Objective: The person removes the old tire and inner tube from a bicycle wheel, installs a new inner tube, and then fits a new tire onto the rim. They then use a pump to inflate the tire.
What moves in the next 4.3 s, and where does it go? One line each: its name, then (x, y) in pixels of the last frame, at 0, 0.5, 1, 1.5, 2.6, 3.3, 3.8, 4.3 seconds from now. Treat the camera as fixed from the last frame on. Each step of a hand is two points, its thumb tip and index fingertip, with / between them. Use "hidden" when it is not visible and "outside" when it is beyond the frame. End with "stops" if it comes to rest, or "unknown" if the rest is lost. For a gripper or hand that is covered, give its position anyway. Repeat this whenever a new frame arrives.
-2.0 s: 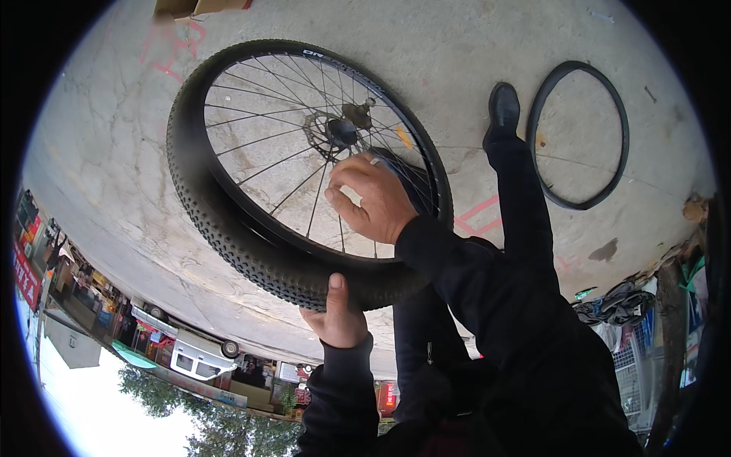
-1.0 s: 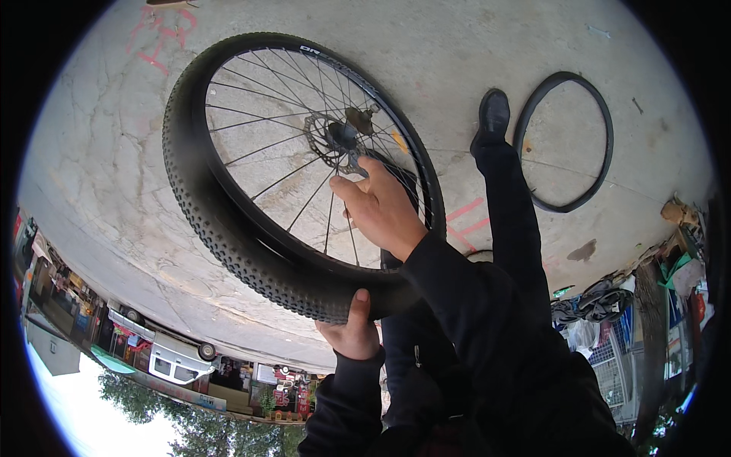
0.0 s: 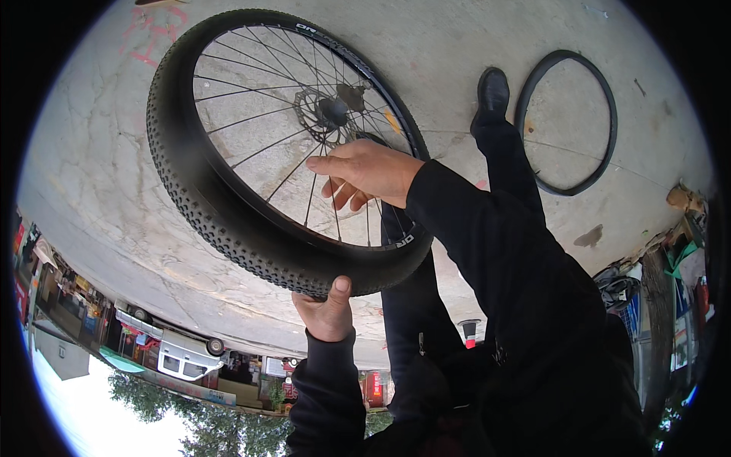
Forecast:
bicycle wheel with tire and disc brake: (306, 135) (291, 117) (340, 68) outside (452, 1) (449, 14) stops
black inner tube: (567, 122) (567, 122) (567, 122) (567, 122) (567, 122) (567, 122) (593, 128) (516, 75)
left hand: (342, 279)/(315, 247) (216, 239)/(233, 198) (307, 186)/(357, 131) (355, 196)/(350, 196) (310, 77)/(300, 69) (413, 147)/(407, 120) (392, 143)/(385, 118) (353, 68)/(379, 56)
right hand: (310, 164)/(327, 189) (437, 182)/(436, 157) (453, 183)/(487, 115) (577, 45)/(582, 41) (551, 11)/(549, 9) (521, 87)/(537, 92) (608, 115)/(610, 112) (444, 130)/(431, 95)

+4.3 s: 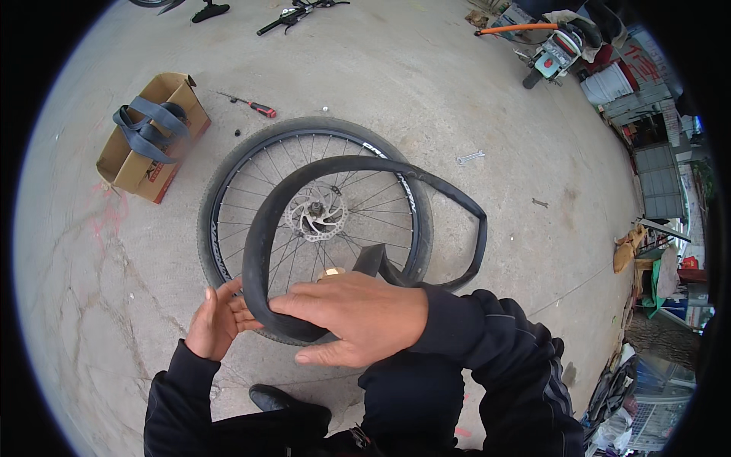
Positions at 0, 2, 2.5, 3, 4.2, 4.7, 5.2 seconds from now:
black inner tube: (363, 234) (533, 289) stops
flat blue-gray inner tube: (150, 128) (71, 320) (87, 341) (257, 281) (294, 233) (304, 241) (313, 242)
right hand: (307, 355)/(280, 309) (200, 298)/(177, 216) (191, 346)/(180, 326) (579, 195)/(577, 181) (368, 253)/(385, 251) (414, 229)/(424, 235) (377, 300)/(374, 279)

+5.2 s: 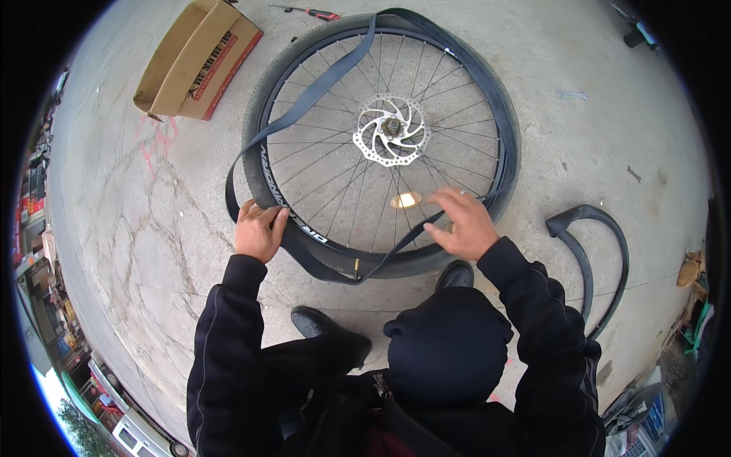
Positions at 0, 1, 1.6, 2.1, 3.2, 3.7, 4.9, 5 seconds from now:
black inner tube: (594, 263) (594, 263) (594, 263) (594, 263) (594, 263) (588, 250) (553, 214) (553, 214)
flat blue-gray inner tube: (371, 149) (392, 160) (405, 156) (397, 152) (389, 154) (386, 152) (373, 142) (372, 144)
left hand: (286, 211)/(280, 212) (325, 239)/(315, 228) (318, 234)/(312, 217) (367, 260)/(372, 241) (361, 260)/(376, 239) (354, 251)/(375, 233) (389, 269)/(391, 251) (386, 267)/(381, 245)
right hand: (434, 229)/(434, 204) (459, 280)/(456, 271) (437, 262)/(438, 255) (433, 257)/(434, 251) (522, 242)/(542, 228) (527, 204)/(529, 205) (405, 267)/(400, 242) (404, 263)/(397, 241)

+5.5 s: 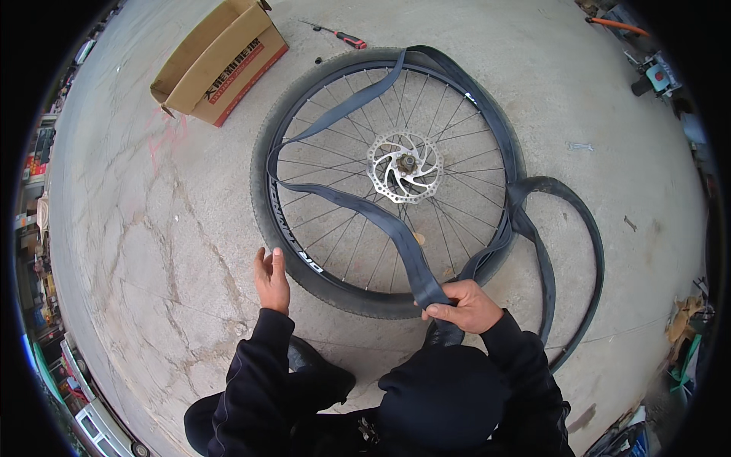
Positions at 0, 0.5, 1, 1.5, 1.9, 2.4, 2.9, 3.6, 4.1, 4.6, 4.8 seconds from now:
bicycle wheel with tire and disc brake: (395, 175) (396, 176) (397, 176) (396, 175) (394, 164) (394, 158) (395, 157) (397, 166) stops
flat blue-gray inner tube: (394, 189) (398, 187) (396, 198) (412, 206) (414, 190) (418, 167) (415, 170) (400, 178) (400, 177) (395, 177) (391, 177)
left hand: (274, 250)/(262, 248) (313, 270)/(305, 268) (324, 275)/(322, 275) (301, 246)/(299, 247) (279, 226)/(284, 230) (275, 220)/(277, 225) (284, 233)/(288, 237) (313, 268)/(300, 266) (312, 262)/(309, 256) (327, 276)/(319, 262) (328, 280)/(320, 263)
right hand: (429, 308)/(421, 307) (414, 329)/(413, 332) (420, 324)/(415, 315) (477, 287)/(477, 287) (496, 260)/(496, 251) (462, 275)/(465, 267) (451, 275)/(456, 271) (390, 285)/(397, 275) (391, 267)/(396, 259) (415, 249)/(425, 239) (429, 240)/(432, 224)

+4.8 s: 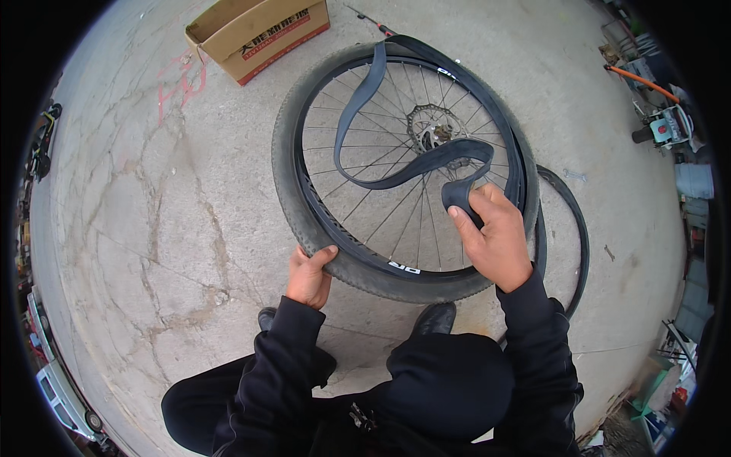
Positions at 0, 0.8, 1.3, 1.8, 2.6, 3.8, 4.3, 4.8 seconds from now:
bicycle wheel with tire and disc brake: (415, 154) (404, 159) (394, 154) (393, 153) (420, 156) (432, 161) (439, 161) (443, 159)
flat blue-gray inner tube: (428, 152) (407, 155) (414, 145) (416, 142) (440, 150) (448, 159) stops
left hand: (333, 248)/(326, 230) (381, 242)/(369, 211) (403, 245)/(388, 216) (412, 243)/(396, 220) (402, 268)/(398, 241) (410, 286)/(409, 255) (406, 284)/(406, 256) (407, 286)/(399, 254)
right hand: (453, 214)/(457, 201) (427, 271)/(417, 243) (447, 250)/(434, 237) (438, 263)/(449, 252) (432, 288)/(427, 274) (422, 290)/(448, 286) (428, 280)/(453, 277) (430, 273)/(460, 263)

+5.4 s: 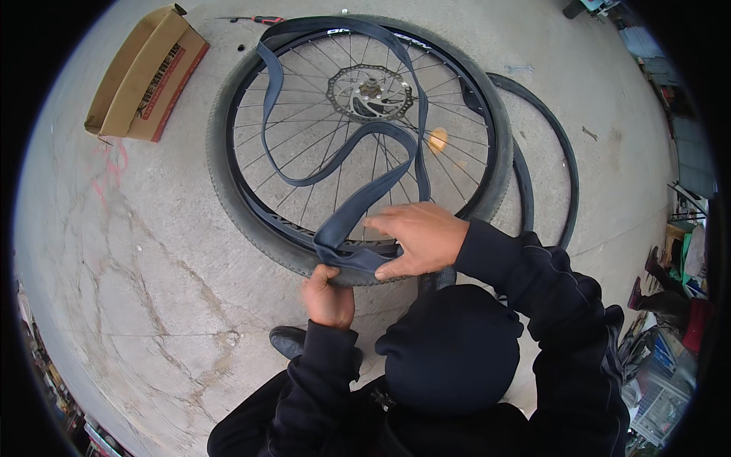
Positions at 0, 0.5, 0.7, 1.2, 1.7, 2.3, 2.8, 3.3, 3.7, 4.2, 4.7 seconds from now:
bicycle wheel with tire and disc brake: (363, 128) (366, 122) (368, 122) (371, 118) (368, 119) (365, 118) (359, 123) (359, 121) (359, 114) (357, 109) (364, 114)
flat blue-gray inner tube: (348, 143) (339, 143) (336, 150) (352, 152) (360, 154) (356, 149) (354, 151) (356, 150) (357, 141) (354, 136) (362, 133)
left hand: (333, 269)/(331, 245) (336, 267)/(339, 257) (340, 265)/(345, 269) (374, 276)/(360, 275) (342, 259)/(347, 236) (327, 249)/(327, 240) (387, 265)/(372, 249) (388, 261)/(381, 252) (383, 255)/(378, 250) (386, 254)/(382, 252) (399, 265)/(391, 244)
right hand: (380, 264)/(373, 223) (342, 201)/(307, 188) (372, 229)/(356, 211) (416, 248)/(409, 228) (418, 246)/(415, 218) (414, 237)/(416, 229) (422, 234)/(421, 228) (415, 236)/(417, 230) (405, 233)/(408, 223) (401, 231)/(404, 219) (425, 230)/(427, 211)

